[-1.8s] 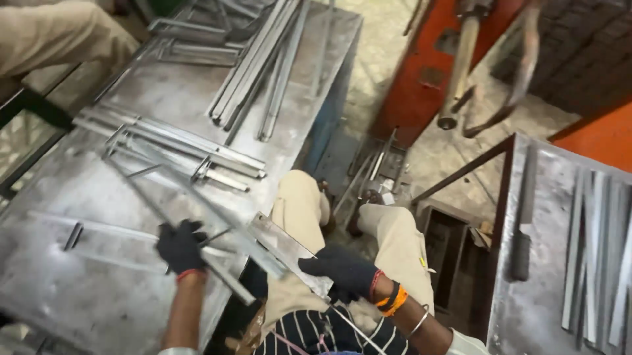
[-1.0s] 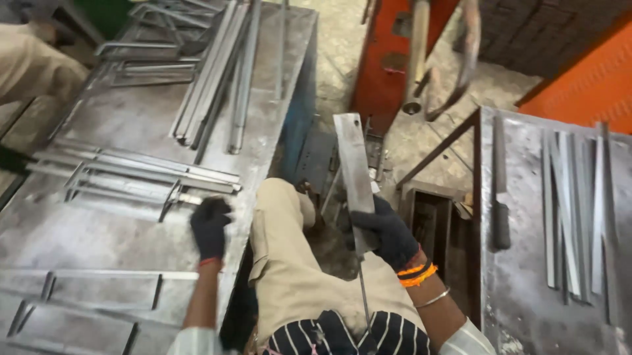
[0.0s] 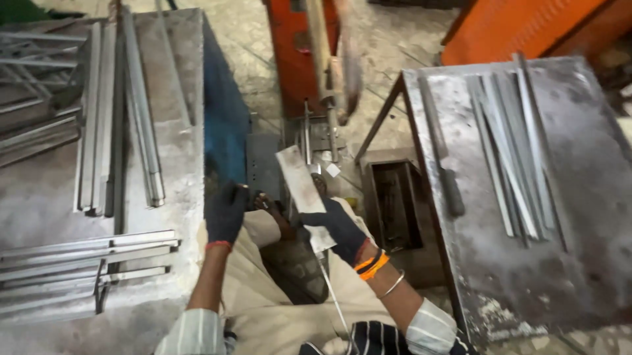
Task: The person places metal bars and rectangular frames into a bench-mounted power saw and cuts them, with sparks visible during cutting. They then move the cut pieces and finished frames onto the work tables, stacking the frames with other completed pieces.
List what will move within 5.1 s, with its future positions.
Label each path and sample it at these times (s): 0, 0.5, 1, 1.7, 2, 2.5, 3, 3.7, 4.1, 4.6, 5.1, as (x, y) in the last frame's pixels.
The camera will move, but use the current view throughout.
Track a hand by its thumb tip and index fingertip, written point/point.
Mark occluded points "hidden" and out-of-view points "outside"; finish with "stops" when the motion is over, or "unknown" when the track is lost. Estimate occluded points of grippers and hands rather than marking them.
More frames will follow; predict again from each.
flat metal gauge plate with rod: (305, 197) (265, 182) (269, 211) (257, 229) (243, 198) (247, 162) (211, 228) (190, 254) (221, 221) (228, 218) (254, 200)
long metal angle bar: hidden (142, 94) (178, 152) (198, 194) (215, 166) (244, 166) (225, 241) (206, 272) (235, 243) (240, 245) (259, 219)
rectangular metal frame with rail: outside outside outside outside outside outside outside outside outside (80, 264) (199, 214)
left hand: (245, 188)/(247, 192) (177, 166)/(157, 153) (197, 217)/(195, 220) (213, 204)/(219, 207) (229, 201)/(236, 196) (257, 223)/(269, 217) (185, 199)/(212, 196) (119, 350)/(118, 346) (115, 350)/(116, 328) (19, 206)/(14, 206) (156, 151)/(148, 129)
right hand: (303, 217)/(298, 206) (263, 198)/(260, 194) (269, 226)/(266, 222) (259, 243)/(255, 237) (249, 224)/(267, 221) (252, 184)/(258, 161) (245, 247)/(238, 237) (236, 260)/(221, 303) (260, 237)/(241, 271) (271, 237)/(244, 272) (296, 252)/(288, 246)

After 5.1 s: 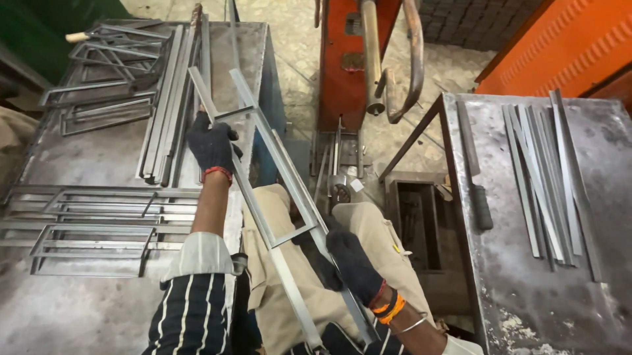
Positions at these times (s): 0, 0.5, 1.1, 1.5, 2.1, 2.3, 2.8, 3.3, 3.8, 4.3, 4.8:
flat metal gauge plate with rod: (299, 184) (331, 169) (377, 167) (413, 163) (404, 181) (407, 163) (410, 133) (415, 100) (408, 142) (418, 108) (419, 101)
long metal angle bar: (301, 202) (329, 189) (372, 197) (406, 200) (401, 189) (403, 170) (405, 136) (409, 98) (402, 145) (413, 107) (414, 104)
rectangular metal frame with rail: (265, 177) (331, 175) (401, 201) (456, 183) (418, 150) (430, 125) (420, 83) (409, 56) (402, 110) (407, 76) (407, 69)
left hand: (223, 129)/(220, 110) (268, 129)/(272, 127) (332, 180)/(336, 169) (367, 169)/(349, 128) (368, 176)/(364, 148) (367, 157)/(359, 126) (365, 138)/(370, 125) (372, 94)/(372, 94) (361, 140)/(365, 128) (372, 97)/(373, 99) (378, 101)/(375, 103)
right hand: (332, 236)/(322, 232) (350, 222)/(343, 230) (390, 230)/(367, 220) (416, 229)/(383, 242) (405, 241)/(384, 265) (409, 221)/(389, 228) (411, 170)/(405, 152) (411, 128)/(408, 119) (404, 189)/(404, 174) (420, 132)/(402, 145) (416, 134)/(410, 125)

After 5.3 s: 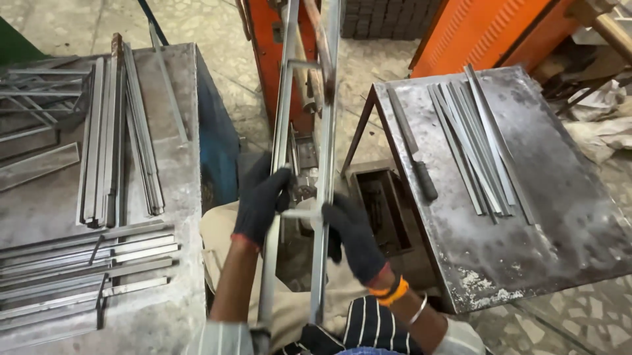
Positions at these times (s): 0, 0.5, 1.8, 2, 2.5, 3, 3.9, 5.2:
flat metal gauge plate with rod: (331, 153) (333, 186) (186, 244) (224, 209) (278, 216) (254, 201) (260, 211) (227, 183)
long metal angle bar: (325, 158) (327, 197) outside outside hidden hidden hidden hidden
rectangular metal frame with rail: (302, 138) (304, 176) outside outside hidden hidden hidden hidden
long metal angle bar: hidden hidden hidden (102, 139) (100, 100) (104, 120) (153, 199) (144, 211)
left hand: (286, 169)/(290, 165) (287, 207)/(291, 200) outside (148, 276)/(150, 272) (168, 176)/(156, 168) (182, 201)/(175, 204) (209, 237)/(217, 230) (184, 205)/(203, 188)
right hand: (326, 211)/(320, 206) (324, 254)/(317, 239) (223, 258)/(215, 271) (231, 227)/(223, 221) (277, 227)/(275, 219) (254, 215)/(252, 207) (261, 226)/(258, 217) (240, 217)/(242, 197)

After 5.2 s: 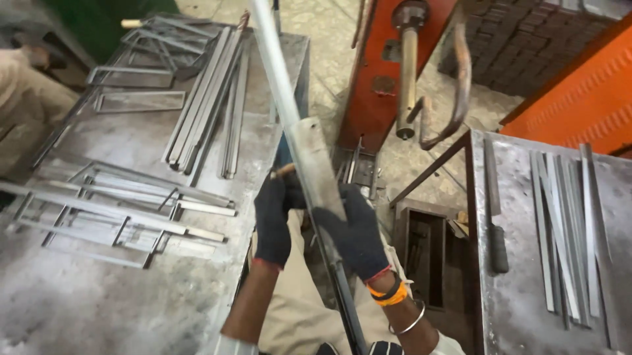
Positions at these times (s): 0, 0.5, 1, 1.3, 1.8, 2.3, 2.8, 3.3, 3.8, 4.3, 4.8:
flat metal gauge plate with rod: (318, 176) (253, 222) (266, 213) (280, 205) (292, 192) (298, 193) (307, 192) (326, 187) (398, 180) (447, 187) (433, 210)
long metal angle bar: (308, 177) (223, 237) (224, 209) (245, 177) (263, 154) (298, 184) (351, 197) (352, 205) (469, 224) (545, 228) (541, 183)
rectangular metal frame with rail: (128, 185) (128, 185) (128, 185) (135, 171) (130, 179) (150, 138) (267, 155) (298, 189) (375, 180) (431, 171) (422, 182)
left hand: (272, 180)/(293, 171) (227, 203)/(244, 204) (227, 196)/(234, 202) (173, 179)/(176, 164) (166, 176)/(170, 177) (195, 99)/(196, 52) (240, 108)/(226, 68) (279, 136)/(269, 115) (352, 191)/(337, 148) (393, 184)/(388, 136) (389, 200)/(383, 154)
right hand: (317, 211)/(325, 193) (287, 251)/(268, 249) (300, 241)/(281, 268) (311, 231)/(292, 257) (318, 226)/(301, 248) (328, 232)/(303, 255) (336, 234)/(303, 250) (342, 239)/(325, 243) (400, 252)/(377, 241) (441, 246)/(410, 252) (427, 262)/(416, 244)

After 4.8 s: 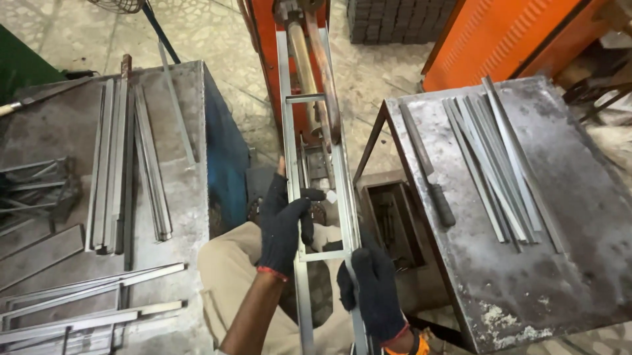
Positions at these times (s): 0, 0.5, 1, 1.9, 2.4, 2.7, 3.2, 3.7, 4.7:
flat metal gauge plate with rod: (349, 192) (341, 137) (347, 110) (343, 178) (330, 185) (320, 190) (201, 329) (148, 301) (268, 217)
long metal angle bar: (344, 197) (337, 145) (341, 113) (340, 209) (350, 233) (317, 244) outside outside outside
rectangular metal frame with rail: (318, 177) (308, 117) (314, 88) (313, 179) (317, 208) (289, 210) outside outside outside
long metal angle bar: hidden hidden hidden hidden hidden hidden hidden (70, 195) (107, 150)
left hand: (304, 201)/(282, 158) (298, 151)/(300, 139) (301, 119)/(297, 98) (298, 206)/(292, 175) (303, 239)/(301, 216) (279, 228)/(275, 210) (134, 347)/(123, 353) outside (194, 225)/(184, 222)
right hand: (360, 246)/(346, 231) (350, 180)/(337, 162) (349, 145)/(340, 149) (347, 236)/(339, 219) (353, 275)/(345, 254) (329, 251)/(319, 234) (227, 335)/(257, 326) (191, 324)/(184, 329) (269, 232)/(266, 215)

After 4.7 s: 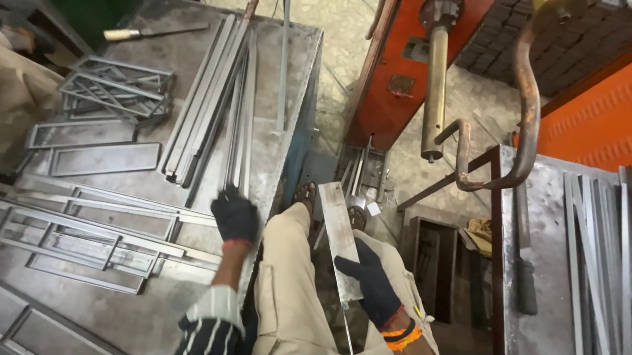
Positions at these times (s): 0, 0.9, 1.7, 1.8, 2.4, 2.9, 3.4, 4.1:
flat metal gauge plate with rod: (341, 242) (343, 268) (379, 194) (388, 193) (302, 260) (262, 258) (280, 248) (289, 241)
long metal angle bar: (237, 123) (289, 278) (422, 248) (428, 253) outside outside (247, 296) (275, 320)
rectangular metal frame with rail: (59, 237) (59, 237) (59, 237) (59, 237) (59, 237) (59, 237) (64, 231) (96, 224)
left hand: (253, 207)/(245, 200) (281, 235)/(286, 239) (352, 267)/(355, 254) (359, 273)/(358, 250) (269, 217)/(292, 222) (224, 220)/(235, 223) (130, 230)/(135, 221) (136, 211)/(140, 205)
right hand: (338, 259)/(337, 237) (343, 284)/(336, 271) (365, 231)/(378, 215) (373, 227)/(388, 210) (323, 294)/(324, 273) (301, 282)/(285, 319) (316, 292)/(304, 322) (315, 293)/(310, 318)

